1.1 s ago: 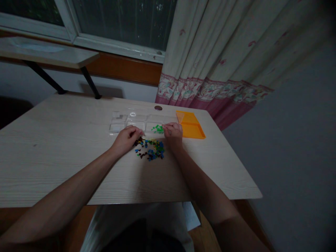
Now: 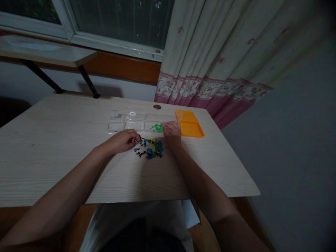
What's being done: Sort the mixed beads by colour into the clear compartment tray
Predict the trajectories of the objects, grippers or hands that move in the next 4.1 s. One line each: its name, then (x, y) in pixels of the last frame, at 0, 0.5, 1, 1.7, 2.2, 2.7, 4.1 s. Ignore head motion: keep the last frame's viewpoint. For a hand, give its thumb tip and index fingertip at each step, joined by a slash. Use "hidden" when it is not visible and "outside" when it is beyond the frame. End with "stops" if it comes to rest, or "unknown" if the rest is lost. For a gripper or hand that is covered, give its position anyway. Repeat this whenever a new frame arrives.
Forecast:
small green bead: hidden hidden (143, 139) (143, 132) (144, 134) (161, 125) hidden
left hand: (137, 142)/(140, 142) (138, 143)/(140, 144) (141, 141)/(141, 142) (144, 132)/(142, 137) (146, 134)/(142, 139) (142, 132)/(143, 136) (141, 144)/(144, 143)
right hand: (163, 125)/(161, 125) (163, 125)/(161, 125) (163, 125)/(160, 125) (146, 137)/(144, 134) (146, 137)/(145, 137) (162, 125)/(161, 126) (163, 125)/(161, 124)

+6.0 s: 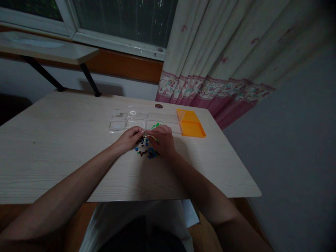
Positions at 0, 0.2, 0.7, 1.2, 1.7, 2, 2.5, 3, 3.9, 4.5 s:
small green bead: (144, 132) (145, 132) (146, 132) (161, 125) hidden hidden hidden hidden hidden hidden
small green bead: hidden hidden hidden hidden hidden hidden hidden (145, 139) (145, 133) (145, 131)
left hand: (146, 131)/(144, 136) (147, 132)/(145, 137) (145, 131)/(145, 137) (142, 130)/(145, 133) (145, 136)/(146, 136) (146, 141)/(150, 138) (144, 139)/(146, 138) (143, 141)/(145, 138) (145, 134)/(144, 136) (146, 131)/(143, 129)
right hand: (146, 136)/(144, 132) (147, 136)/(146, 134) (149, 134)/(148, 134) (163, 125)/(162, 125) (163, 125)/(162, 125) (163, 125)/(161, 125) (162, 125)/(161, 125) (162, 125)/(160, 125) (160, 126)/(158, 126) (147, 135)/(146, 131)

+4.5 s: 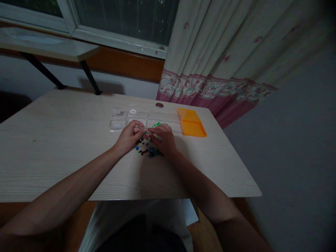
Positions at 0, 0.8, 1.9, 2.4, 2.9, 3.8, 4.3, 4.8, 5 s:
small green bead: (146, 130) (165, 124) hidden hidden hidden hidden hidden hidden hidden
small green bead: hidden hidden hidden hidden hidden (145, 131) (146, 133) (161, 124) (163, 124)
left hand: (148, 130)/(144, 128) (140, 126)/(140, 128) (145, 140)/(143, 136) (141, 139)/(142, 137) (144, 139)/(143, 138) (145, 130)/(143, 135) (146, 131)/(144, 137) (145, 130)/(147, 134) (145, 130)/(147, 134)
right hand: (148, 135)/(147, 130) (166, 123)/(165, 124) (165, 123)/(164, 124) (165, 123)/(163, 124) (165, 123)/(163, 124) (147, 136)/(146, 132) (148, 135)/(147, 135) (163, 125)/(162, 125) (165, 124)/(164, 125)

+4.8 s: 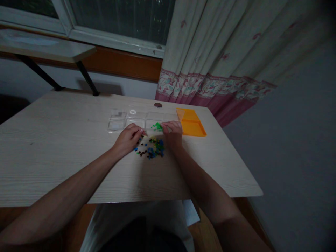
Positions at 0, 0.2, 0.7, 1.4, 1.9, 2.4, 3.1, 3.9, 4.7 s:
small green bead: hidden hidden hidden hidden hidden hidden hidden (149, 138) (145, 131)
left hand: (143, 130)/(146, 134) (143, 131)/(146, 134) (148, 141)/(151, 139) (148, 143)/(150, 140) (149, 144)/(151, 141) (150, 143)/(149, 142) (148, 139)/(147, 140) (149, 141)/(148, 141) (145, 131)/(145, 134)
right hand: (161, 125)/(160, 125) (164, 124)/(163, 125) (163, 123)/(162, 124) (162, 124)/(160, 124) (161, 124)/(159, 124) (161, 124)/(159, 124) (160, 124)/(159, 125) (160, 124)/(159, 125) (147, 133)/(146, 132)

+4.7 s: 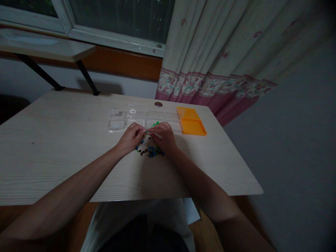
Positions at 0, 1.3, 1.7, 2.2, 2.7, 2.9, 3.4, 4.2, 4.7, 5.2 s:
small green bead: (145, 130) (162, 123) hidden hidden hidden hidden hidden hidden hidden hidden
small green bead: hidden hidden hidden hidden hidden (150, 138) (144, 129) (146, 130) (163, 122) hidden
left hand: (145, 130)/(145, 133) (144, 129)/(146, 133) (144, 130)/(146, 133) (148, 145)/(149, 143) (149, 144)/(147, 144) (149, 141)/(147, 141) (143, 128)/(143, 132) (145, 129)/(143, 135) (142, 127)/(143, 132) (146, 131)/(147, 134)
right hand: (148, 133)/(147, 131) (164, 123)/(163, 123) (165, 123)/(163, 122) (165, 122)/(163, 122) (164, 122)/(162, 122) (164, 122)/(162, 122) (153, 129)/(151, 126) (148, 132)/(146, 132) (165, 122)/(164, 122) (165, 122)/(163, 122)

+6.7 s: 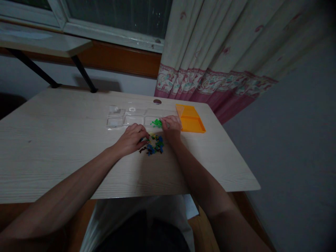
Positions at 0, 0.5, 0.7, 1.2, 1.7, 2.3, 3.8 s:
small green bead: hidden (148, 136) (147, 133) (144, 128) (148, 127) (161, 122) hidden
left hand: (148, 142)/(149, 138) (148, 141)/(147, 139) (146, 135)/(145, 134) (142, 128)/(142, 129) (143, 127)/(143, 129) (143, 128)/(143, 129) (152, 148)/(152, 147)
right hand: (162, 119)/(160, 120) (162, 119)/(160, 120) (161, 120)/(159, 121) (146, 131)/(144, 127) (148, 129)/(148, 128) (162, 120)/(162, 121) (162, 119)/(161, 121)

